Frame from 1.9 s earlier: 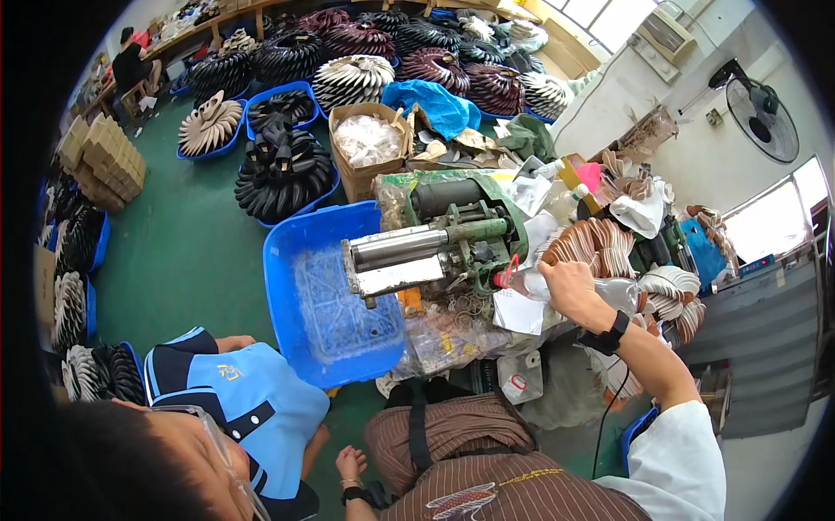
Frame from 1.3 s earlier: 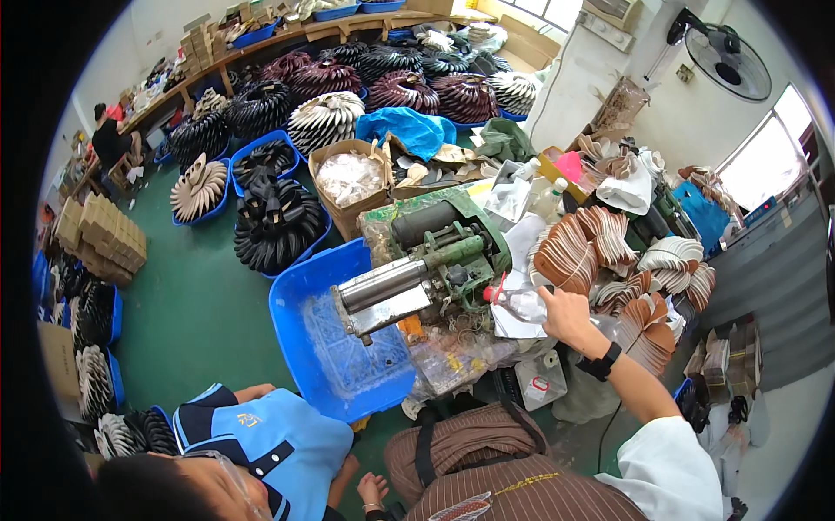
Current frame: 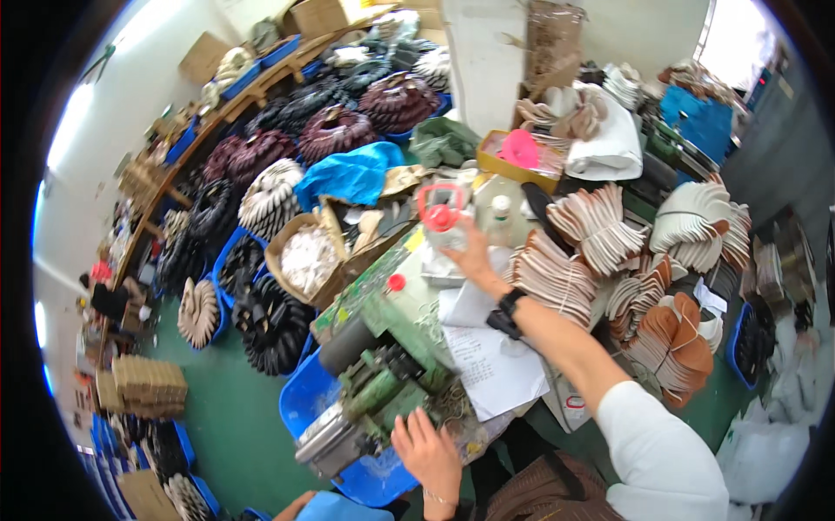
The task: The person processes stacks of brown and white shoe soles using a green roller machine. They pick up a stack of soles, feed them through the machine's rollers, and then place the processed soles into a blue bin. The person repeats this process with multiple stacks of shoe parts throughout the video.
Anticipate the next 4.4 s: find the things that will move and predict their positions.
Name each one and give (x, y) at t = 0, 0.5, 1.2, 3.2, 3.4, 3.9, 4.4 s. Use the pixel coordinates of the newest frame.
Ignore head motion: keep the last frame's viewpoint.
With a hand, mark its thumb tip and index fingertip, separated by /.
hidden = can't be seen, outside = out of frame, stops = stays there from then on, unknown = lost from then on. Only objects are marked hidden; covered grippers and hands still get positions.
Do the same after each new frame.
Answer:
clear plastic bottle with red cap and handle: (445, 228) (448, 255) stops
tied bundle of brown and white insoles: (551, 277) (551, 277) (566, 354) (508, 361) (526, 353) (515, 368) (515, 368)
loose stack of brown and white insoles: hidden hidden hidden (563, 294) (624, 246) (486, 414) outside
left hand: (447, 433)/(418, 410) (467, 444)/(441, 419) (549, 381)/(528, 333) (542, 345)/(544, 321) (519, 341)/(521, 328) (538, 475)/(433, 448) outside/(297, 520)
right hand: (440, 248)/(451, 215) (486, 319)/(487, 316) (584, 374)/(577, 371) (541, 342)/(589, 267) (603, 268)/(679, 217) (498, 472)/(561, 384) outside

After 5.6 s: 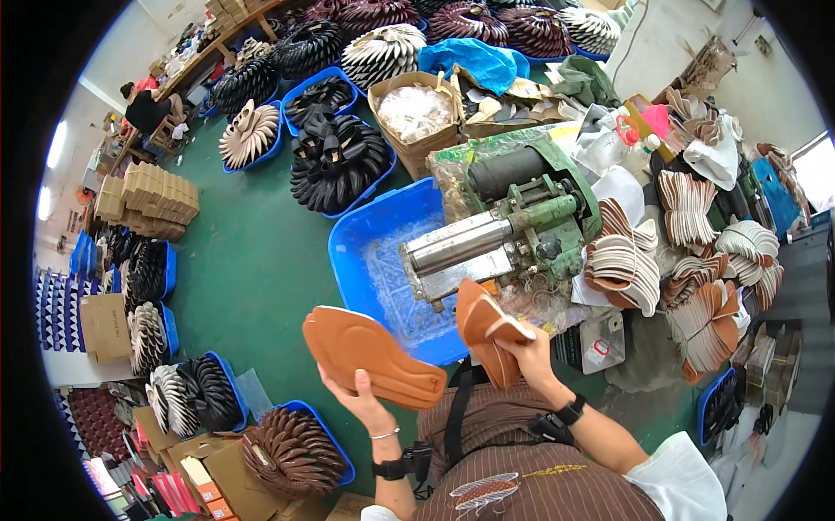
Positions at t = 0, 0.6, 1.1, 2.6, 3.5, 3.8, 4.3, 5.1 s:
loose stack of brown and white insoles: (369, 357) (389, 368) (416, 351) (406, 362) (413, 349) (420, 345) (389, 363) (418, 349)
left hand: (361, 370)/(325, 357) (363, 380)/(371, 358) (416, 365)/(372, 344) (391, 377)/(376, 354) (425, 372)/(384, 350) (436, 369)/(390, 347) (390, 385)/(381, 354) (433, 365)/(415, 340)
right hand: (497, 336)/(499, 326) (479, 304)/(478, 289) (442, 354)/(447, 328) (491, 348)/(495, 318) (440, 381)/(448, 329) (448, 366)/(460, 321) (490, 341)/(490, 323) (446, 373)/(448, 331)

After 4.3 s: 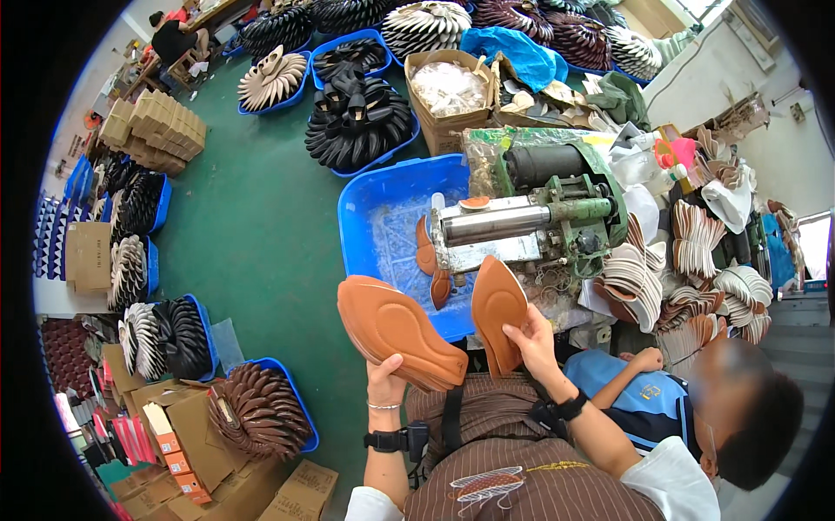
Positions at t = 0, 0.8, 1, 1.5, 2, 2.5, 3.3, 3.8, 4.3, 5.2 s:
loose stack of brown and white insoles: (397, 332) (435, 321) (437, 318) (431, 324) (418, 336) (433, 327) (430, 329) (438, 328) (433, 341) (446, 318)
left hand: (396, 356)/(388, 321) (448, 340)/(430, 311) (449, 340)/(431, 312) (427, 354)/(425, 320) (403, 360)/(417, 304) (431, 355)/(431, 323) (430, 334)/(428, 309) (451, 338)/(434, 312) (427, 320)/(436, 306) (457, 320)/(437, 304)
right hand: (505, 326)/(508, 308) (462, 351)/(472, 307) (466, 346)/(479, 309) (505, 341)/(507, 312) (513, 319)/(524, 288) (503, 281)/(494, 281) (497, 283)/(495, 271) (459, 338)/(459, 318) (496, 297)/(501, 279) (471, 339)/(472, 320)

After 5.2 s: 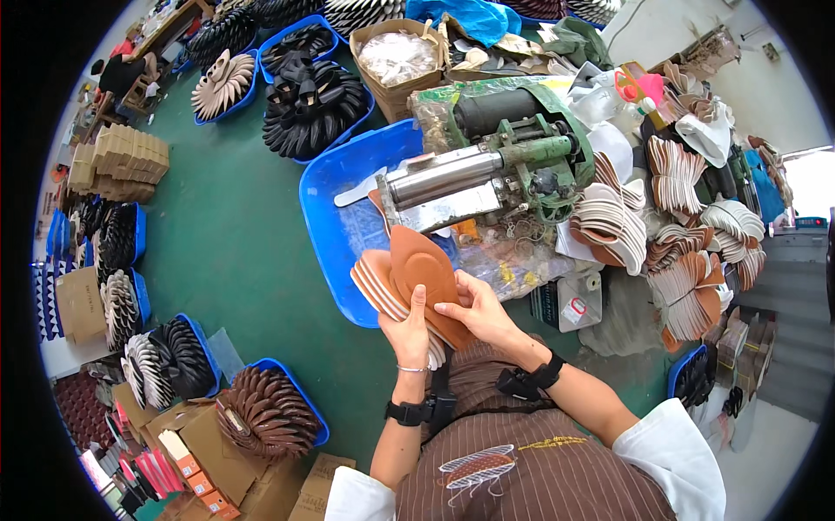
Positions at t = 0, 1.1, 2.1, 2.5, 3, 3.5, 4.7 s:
loose stack of brown and white insoles: (410, 287) (410, 310) (433, 299) (445, 290) hidden hidden hidden
left hand: (420, 286)/(399, 273) (400, 287)/(406, 280) (429, 290)/(425, 295) (423, 272)/(428, 280) (416, 306)/(413, 301) (564, 288)/(547, 276) (596, 231)/(576, 217)
right hand: (438, 304)/(437, 284) (466, 238)/(463, 237) (455, 297)/(454, 294) (458, 315)/(453, 310) (519, 290)/(524, 260) (594, 246)/(598, 187) (705, 179)/(705, 165)

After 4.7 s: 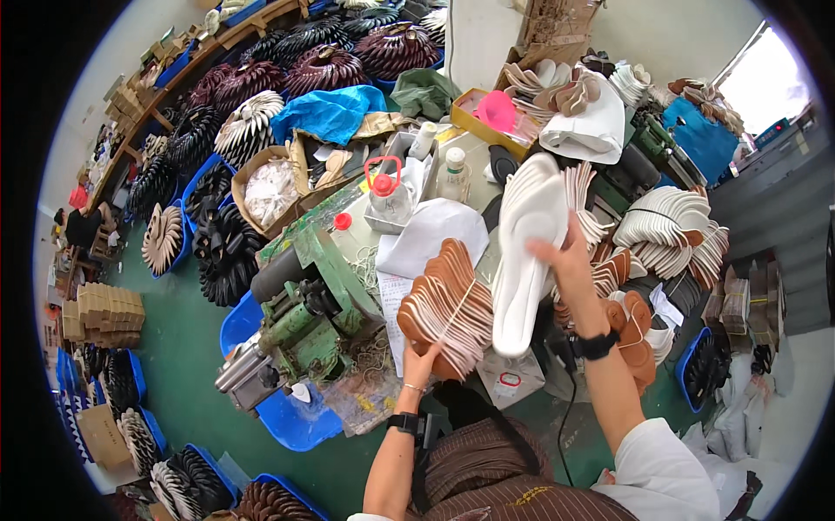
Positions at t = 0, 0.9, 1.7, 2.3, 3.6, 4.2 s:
tied bundle of brown and white insoles: (447, 313) (426, 322) stops
loose stack of brown and white insoles: (531, 250) (245, 440) (235, 436) (240, 431) (245, 435) (254, 432)
left hand: (439, 340)/(423, 326) (271, 464)/(264, 438) (239, 453)/(239, 431) (256, 447)/(251, 427) (263, 442)/(257, 426) (264, 439)/(261, 422)
right hand: (530, 243)/(549, 206) (274, 476)/(270, 429) (299, 421)/(297, 404) (254, 444)/(256, 427) (289, 429)/(290, 420) (286, 406)/(291, 400)

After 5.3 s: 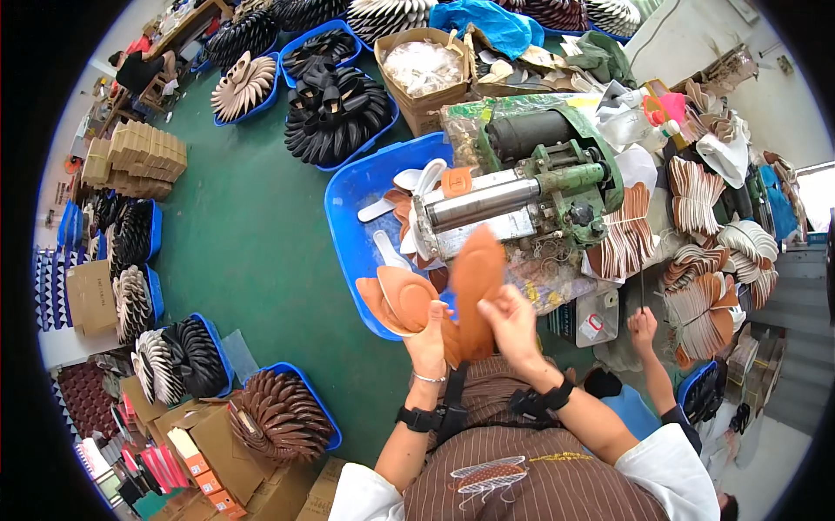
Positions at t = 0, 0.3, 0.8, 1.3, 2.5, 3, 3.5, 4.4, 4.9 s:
loose stack of brown and white insoles: (410, 309) (421, 305) (421, 304) (397, 308) (467, 302) hidden hidden hidden hidden
left hand: (432, 302)/(421, 292) (427, 297)/(428, 289) (445, 303)/(417, 285) (397, 290)/(410, 286) (460, 314)/(451, 339) (423, 314)/(421, 337) (453, 322)/(446, 323) (558, 322)/(547, 313) (565, 324)/(551, 317)
right hand: (480, 300)/(481, 291) (467, 288)/(464, 283) (474, 310)/(472, 300) (505, 277)/(505, 270) (492, 315)/(490, 311) (476, 298)/(472, 299) (620, 304)/(618, 297) (678, 218)/(707, 214) (694, 216)/(716, 207)

